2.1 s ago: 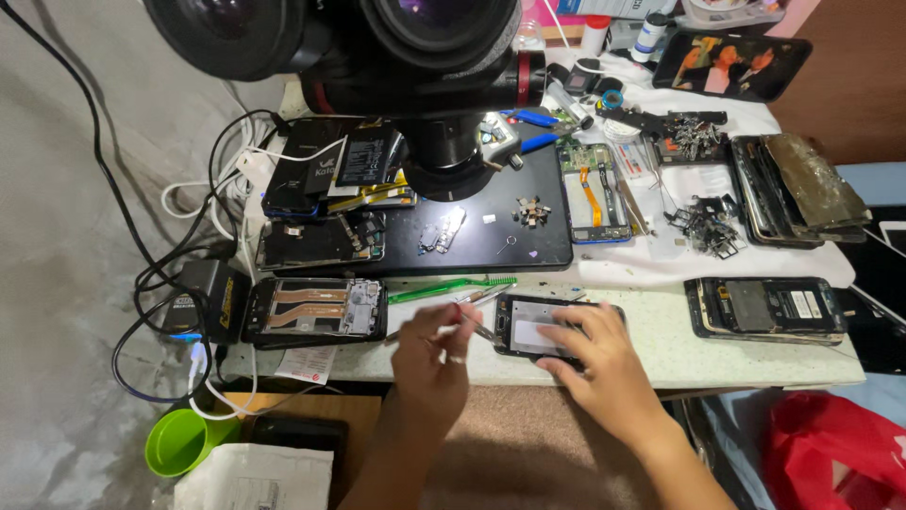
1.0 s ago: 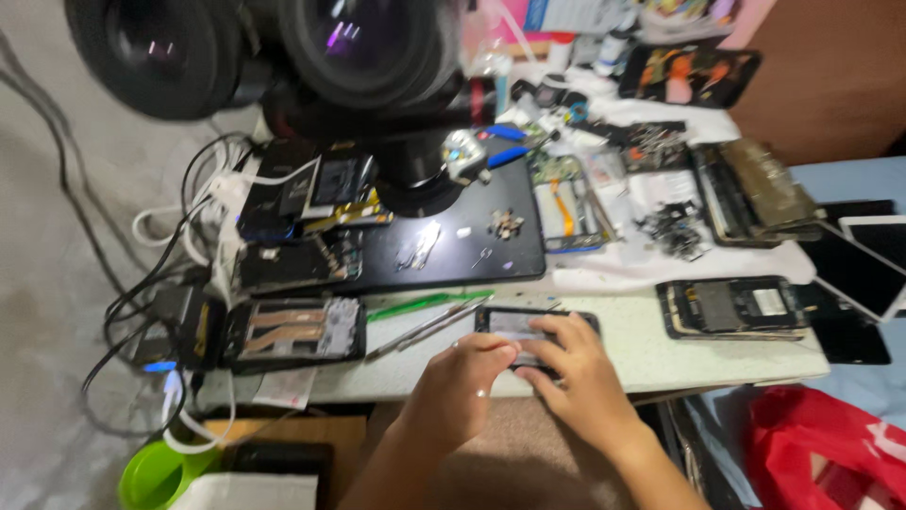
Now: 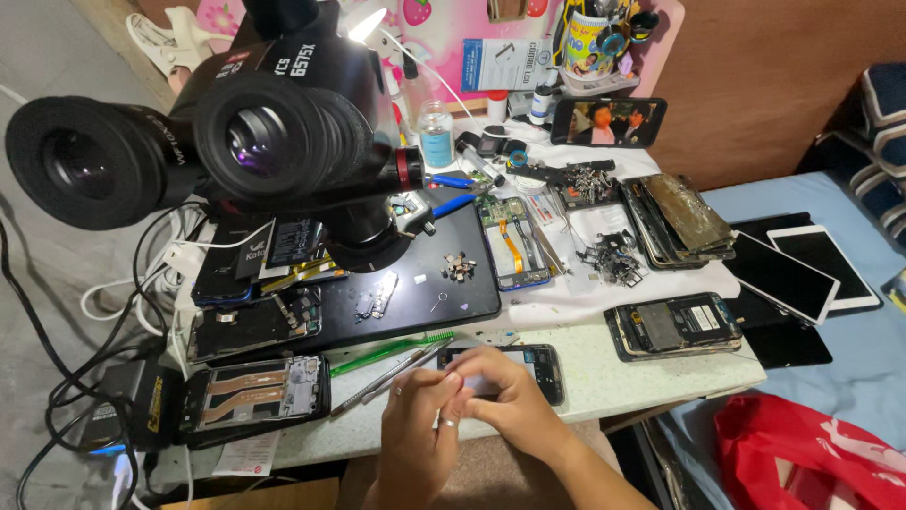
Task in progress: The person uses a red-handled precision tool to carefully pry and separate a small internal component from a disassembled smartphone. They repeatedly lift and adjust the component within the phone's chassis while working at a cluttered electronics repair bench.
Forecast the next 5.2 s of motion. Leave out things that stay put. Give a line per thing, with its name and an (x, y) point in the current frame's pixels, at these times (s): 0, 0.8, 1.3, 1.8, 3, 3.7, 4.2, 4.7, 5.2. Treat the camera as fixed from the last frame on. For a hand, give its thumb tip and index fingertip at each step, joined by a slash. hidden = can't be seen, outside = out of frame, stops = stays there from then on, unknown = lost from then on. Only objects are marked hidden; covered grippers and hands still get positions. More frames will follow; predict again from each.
red-capped precision screwdriver: (457, 380) (464, 376) (464, 379) (457, 378) (457, 377) (456, 381) (447, 388) (437, 394) (417, 378)
left hand: (464, 395)/(456, 378) (474, 396)/(458, 381) (470, 392)/(462, 377) (466, 395)/(455, 378) (467, 395)/(456, 374) (465, 394)/(447, 377) (461, 396)/(444, 383) (448, 392)/(426, 380) (414, 386)/(381, 376)
right hand: (456, 404)/(457, 384) (461, 411)/(457, 385) (459, 408)/(464, 390) (462, 406)/(458, 388) (465, 412)/(462, 391) (461, 410)/(464, 393) (527, 342)/(523, 346) (469, 418)/(468, 404) (485, 398)/(488, 393)

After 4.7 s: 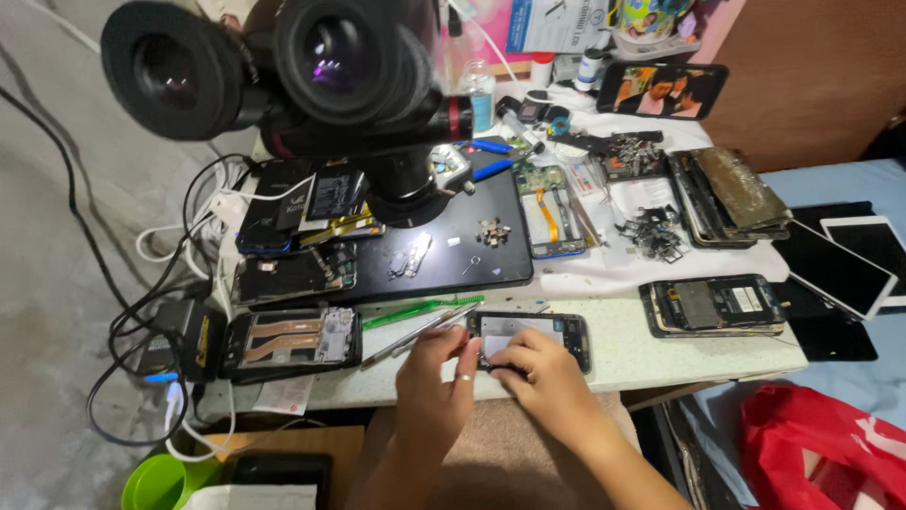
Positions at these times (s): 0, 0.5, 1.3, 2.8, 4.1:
red-capped precision screwdriver: (467, 347) (448, 332) (465, 345) (534, 350) (540, 332)
left hand: (478, 347)/(457, 333) (444, 339)/(413, 326) (464, 344)/(437, 331) (521, 367)/(533, 345) (535, 353)/(538, 335)
right hand: (495, 376)/(495, 361) (512, 357)/(515, 353) (573, 385)/(573, 385) (521, 365)/(528, 349) (522, 363)/(533, 338)

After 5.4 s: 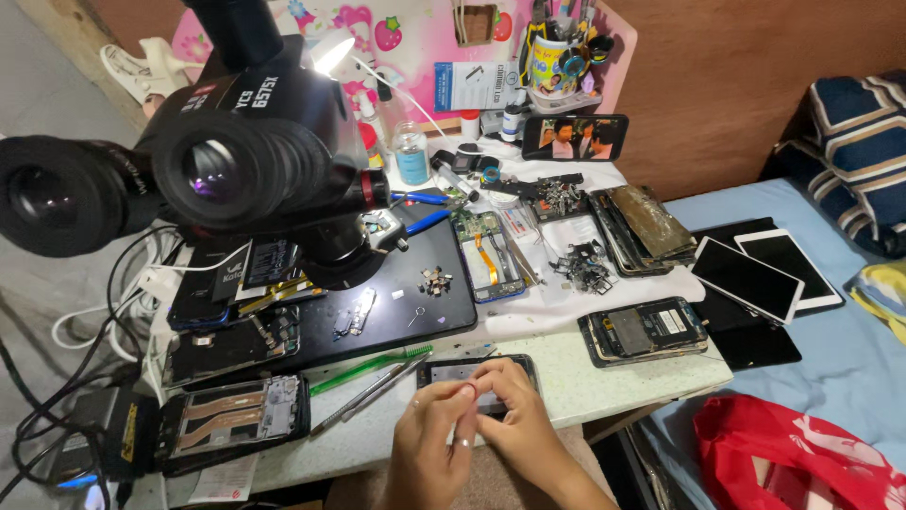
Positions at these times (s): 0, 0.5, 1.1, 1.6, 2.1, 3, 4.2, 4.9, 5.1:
red-capped precision screwdriver: (469, 391) (462, 386) (456, 391) (447, 393) (441, 399) (444, 390) (475, 392) (498, 397) (496, 396)
left hand: (473, 408)/(467, 393) (470, 402)/(459, 387) (467, 401)/(451, 386) (458, 397)/(440, 387) (450, 392)/(425, 386) (443, 388)/(414, 375) (485, 397)/(470, 389) (492, 414)/(493, 400) (489, 409)/(494, 396)
right hand: (464, 417)/(471, 397) (466, 412)/(466, 396) (465, 419)/(465, 390) (479, 415)/(479, 403) (464, 418)/(470, 412) (477, 407)/(478, 405) (500, 415)/(499, 406) (485, 419)/(495, 391) (487, 407)/(498, 395)

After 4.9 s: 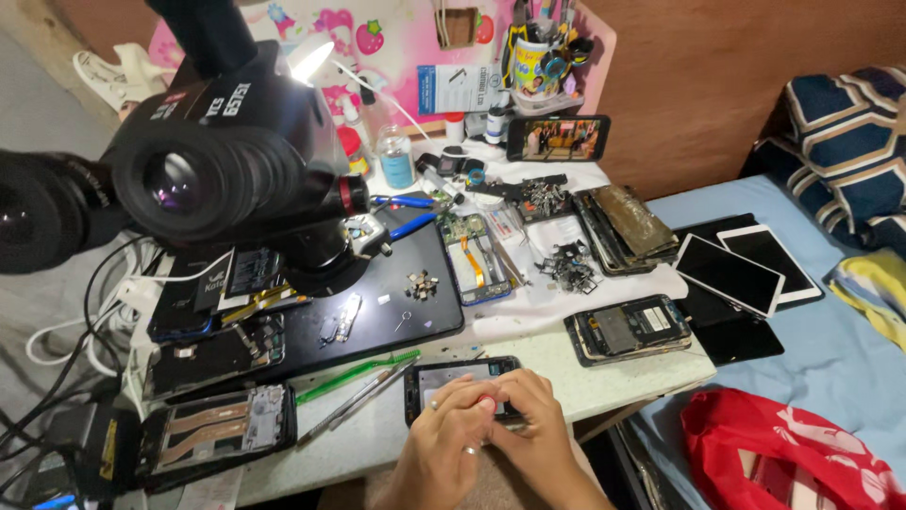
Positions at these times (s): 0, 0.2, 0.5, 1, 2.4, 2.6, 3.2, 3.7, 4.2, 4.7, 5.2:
red-capped precision screwdriver: (488, 404) (486, 403) (485, 394) (489, 388) (491, 395) (483, 397) (482, 401) (477, 401) (478, 397) (463, 396) (443, 395)
left hand: (483, 421)/(484, 407) (481, 416)/(485, 403) (493, 407)/(483, 395) (485, 410)/(482, 395) (492, 413)/(490, 397) (494, 408)/(480, 399) (492, 411)/(476, 400) (484, 407)/(472, 395) (488, 409)/(476, 393) (475, 397)/(454, 390) (438, 390)/(416, 388)
right hand: (477, 426)/(487, 397) (479, 414)/(490, 402) (479, 415)/(486, 405) (480, 412)/(488, 393) (484, 413)/(480, 399) (480, 425)/(480, 400) (519, 391)/(518, 377) (493, 424)/(492, 410) (486, 424)/(490, 411) (480, 422)/(486, 410) (491, 407)/(495, 403)

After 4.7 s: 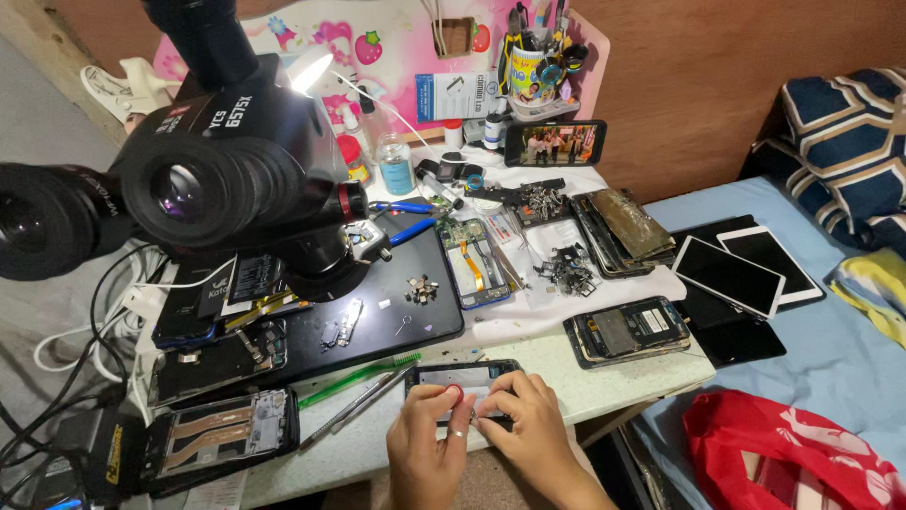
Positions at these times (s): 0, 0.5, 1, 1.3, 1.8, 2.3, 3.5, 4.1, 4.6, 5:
red-capped precision screwdriver: (460, 398) (441, 397) (455, 397) (453, 395) (478, 400) (492, 395) (513, 400) (507, 393) (507, 387) (527, 392)
black phone chassis with silver battery bay: (466, 392) (466, 392) (466, 392) (466, 392) (466, 392) (466, 392) (466, 392) (453, 408) stops
left hand: (472, 399)/(451, 392) (436, 392)/(414, 390) (454, 394)/(432, 387) (452, 395)/(425, 386) (483, 404)/(468, 394) (496, 399)/(481, 389) (502, 412)/(514, 399) (497, 405)/(502, 391) (502, 401)/(504, 387) (525, 405)/(528, 394)
right hand: (478, 424)/(484, 412) (488, 409)/(493, 405) (486, 412)/(493, 409) (497, 409)/(491, 405) (522, 421)/(515, 402) (520, 423)/(512, 407) (512, 429)/(515, 408) (500, 426)/(506, 389) (501, 433)/(499, 390) (502, 414)/(498, 383)

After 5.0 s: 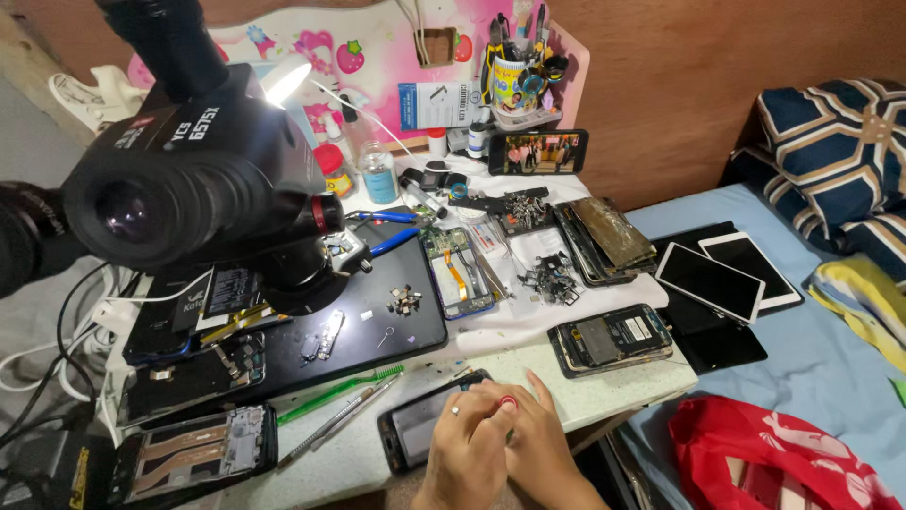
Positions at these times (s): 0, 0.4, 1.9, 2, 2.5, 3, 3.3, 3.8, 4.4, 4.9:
red-capped precision screwdriver: (508, 405) (490, 403) (482, 393) (476, 384) (478, 389) (473, 393) (478, 396) (470, 392) (448, 394) (448, 384)
black phone chassis with silver battery bay: (439, 421) (446, 402) stops
left hand: (506, 419)/(508, 407) (488, 413)/(487, 404) (484, 409)/(480, 392) (482, 405)/(472, 392) (487, 409)/(476, 391) (488, 405)/(474, 390) (487, 413)/(474, 395) (481, 400)/(464, 390) (449, 389)/(427, 381) (455, 385)/(438, 377)
right hand: (484, 426)/(480, 395) (484, 425)/(484, 391) (486, 428)/(491, 393) (489, 428)/(491, 402) (496, 428)/(493, 408) (492, 424)/(488, 413) (489, 424)/(489, 415) (490, 425)/(494, 417) (493, 403)/(497, 407) (505, 401)/(498, 389)

